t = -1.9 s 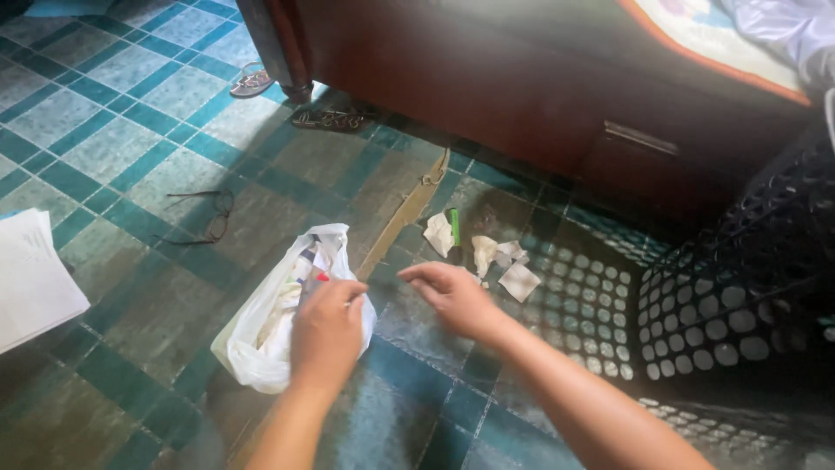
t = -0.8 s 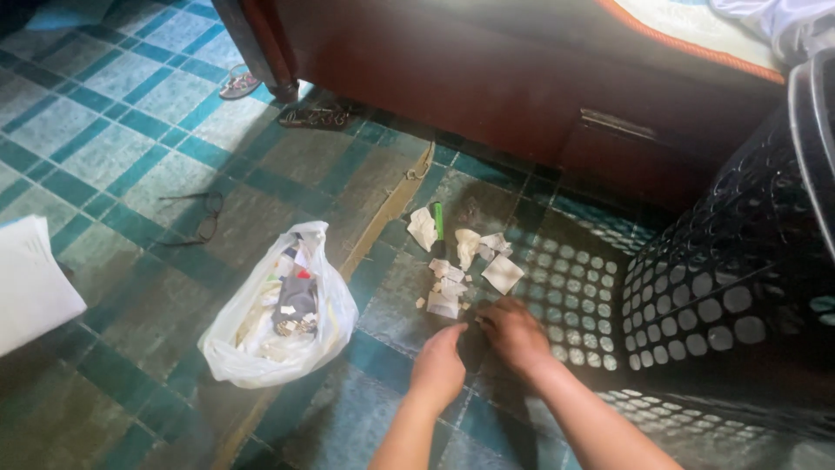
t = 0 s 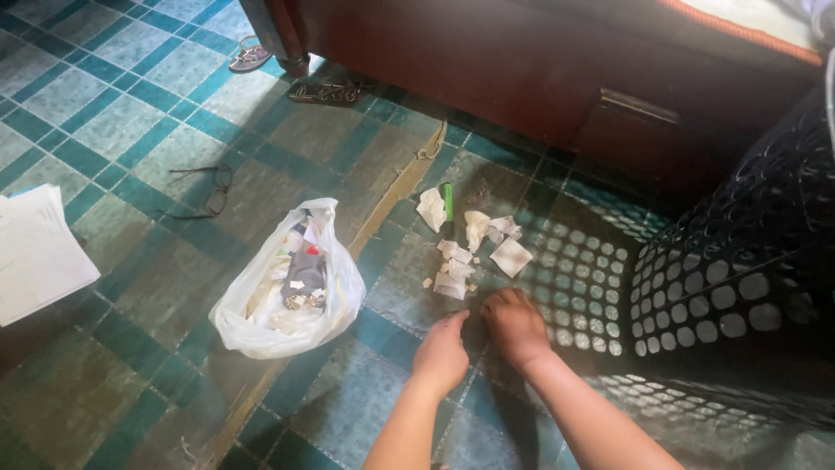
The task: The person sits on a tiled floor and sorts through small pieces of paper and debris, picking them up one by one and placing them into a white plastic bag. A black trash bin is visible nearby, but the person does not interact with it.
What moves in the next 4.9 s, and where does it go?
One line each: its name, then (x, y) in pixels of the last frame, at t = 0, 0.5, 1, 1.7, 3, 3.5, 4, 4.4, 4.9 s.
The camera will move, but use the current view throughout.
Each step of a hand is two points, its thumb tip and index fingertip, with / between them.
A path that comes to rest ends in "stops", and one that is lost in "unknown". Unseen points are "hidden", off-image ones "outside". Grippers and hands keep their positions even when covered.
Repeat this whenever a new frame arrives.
tiny beige scrap: hidden hidden (446, 291) (333, 257) hidden hidden hidden hidden hidden
left hand: (454, 341)/(463, 312) (455, 335)/(462, 309) (441, 293)/(442, 289) (327, 259)/(324, 261) (371, 266)/(378, 260) (407, 309)/(412, 291) (409, 322)/(413, 290) stops
right hand: (485, 314)/(488, 311) (484, 306)/(486, 304) (453, 290)/(452, 296) (342, 259)/(345, 255) (421, 273)/(417, 265) (447, 293)/(438, 286) (438, 292)/(426, 279) (438, 296)/(432, 293) (433, 290)/(433, 288)

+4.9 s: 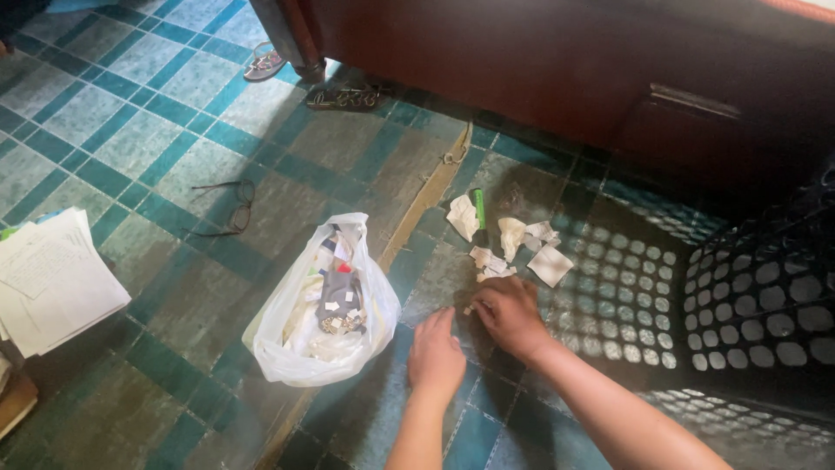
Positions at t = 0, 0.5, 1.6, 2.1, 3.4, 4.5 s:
tiny pale chip: (468, 309) (458, 308) (398, 289) hidden hidden hidden
tiny white fleck: hidden hidden (456, 362) hidden hidden (453, 344)
left hand: (453, 339)/(450, 308) (457, 309)/(454, 308) (390, 289)/(390, 292) (311, 319)/(315, 309) (452, 354)/(458, 341) (448, 355)/(448, 338)
right hand: (477, 306)/(477, 303) (466, 304)/(470, 307) (402, 294)/(399, 288) (353, 312)/(338, 303) (478, 352)/(472, 341) (461, 349)/(465, 344)

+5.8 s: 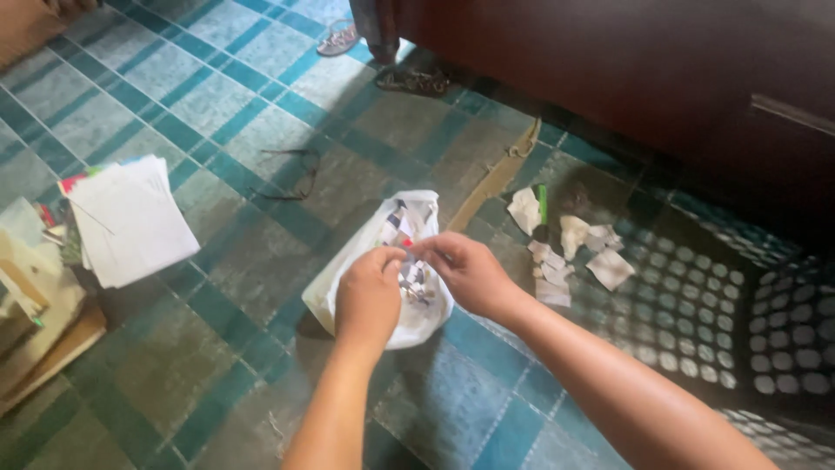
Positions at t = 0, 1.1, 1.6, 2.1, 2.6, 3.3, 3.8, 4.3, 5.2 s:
tiny beige scrap: (530, 299) (530, 299) hidden hidden hidden hidden (513, 285) (465, 260) hidden
left hand: (397, 262)/(401, 255) (507, 289)/(512, 278) (511, 306)/(515, 288) (499, 319)/(504, 295) (497, 318)/(503, 295) (496, 327)/(500, 304) (506, 292)/(507, 284) (457, 262)/(456, 259) (369, 305)/(372, 286)
right hand: (424, 256)/(416, 252) (535, 296)/(524, 283) (536, 303)/(531, 292) (524, 301)/(528, 294) (528, 306)/(528, 302) (523, 308)/(525, 307) (513, 286)/(517, 285) (467, 262)/(474, 259) (405, 304)/(389, 282)

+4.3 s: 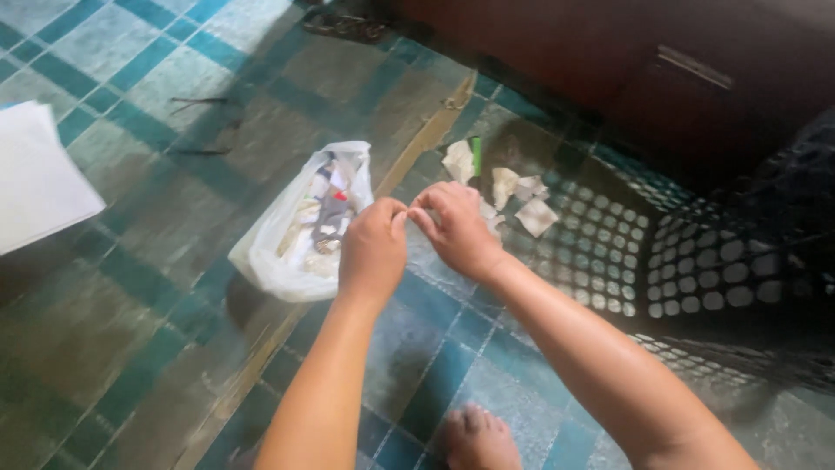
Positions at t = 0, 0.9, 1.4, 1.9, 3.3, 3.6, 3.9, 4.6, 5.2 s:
white rectangular paper piece: hidden (490, 255) (490, 255) (490, 255) (490, 228) (465, 207) (417, 204) (371, 234) (348, 241)
left hand: (402, 215)/(401, 212) (311, 262)/(313, 243) (357, 247)/(357, 223) (469, 252)/(470, 234) (497, 254)/(500, 238) (472, 235)/(477, 212) (416, 225)/(423, 210) (336, 256)/(335, 232) (402, 248)/(404, 225)
right hand: (412, 214)/(419, 212) (349, 259)/(331, 238) (431, 233)/(416, 207) (507, 241)/(500, 229) (515, 240)/(517, 232) (493, 220)/(490, 206) (445, 215)/(443, 201) (382, 244)/(366, 226) (453, 222)/(441, 205)

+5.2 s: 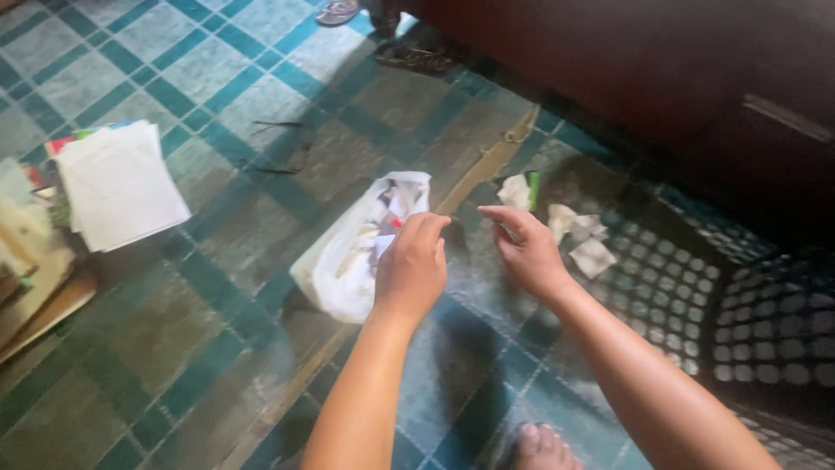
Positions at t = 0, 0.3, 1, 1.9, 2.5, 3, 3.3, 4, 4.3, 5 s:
small crumpled white paper piece: (546, 241) (546, 241) (546, 241) (544, 247) (527, 252) (482, 220) (451, 218) (407, 235) stops
left hand: (442, 243)/(446, 221) (496, 248)/(502, 228) (527, 268)/(530, 248) (531, 265)/(527, 236) (530, 240)/(528, 237) (475, 218)/(477, 213) (435, 228)/(438, 220) (385, 245)/(389, 222) (417, 246)/(423, 222) (527, 272)/(534, 250)
right hand: (494, 227)/(484, 209) (549, 231)/(539, 216) (553, 251)/(554, 236) (565, 251)/(565, 247) (543, 245)/(541, 239) (496, 218)/(496, 210) (458, 221)/(457, 214) (428, 233)/(422, 209) (474, 233)/(468, 209) (572, 264)/(568, 254)

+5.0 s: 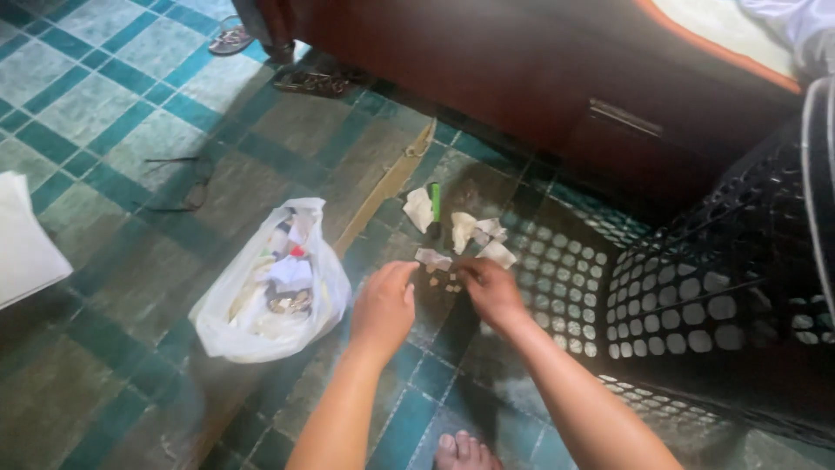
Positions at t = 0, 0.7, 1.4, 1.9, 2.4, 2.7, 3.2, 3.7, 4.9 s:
tiny tan debris chip: (451, 289) (451, 289) (450, 283) (442, 285) (401, 265) (357, 258) (304, 273) hidden hidden
left hand: (410, 289)/(413, 266) (444, 301)/(448, 281) (444, 303)/(447, 284) (436, 287)/(437, 276) (386, 269)/(384, 265) (333, 267)/(332, 262) (268, 292)/(277, 283) (264, 303)/(279, 282) (419, 302)/(428, 286)
right hand: (462, 273)/(460, 263) (467, 283)/(468, 269) (461, 286)/(462, 277) (451, 279)/(452, 275) (397, 267)/(398, 265) (345, 268)/(346, 262) (289, 289)/(281, 283) (298, 292)/(285, 285) (464, 294)/(458, 282)

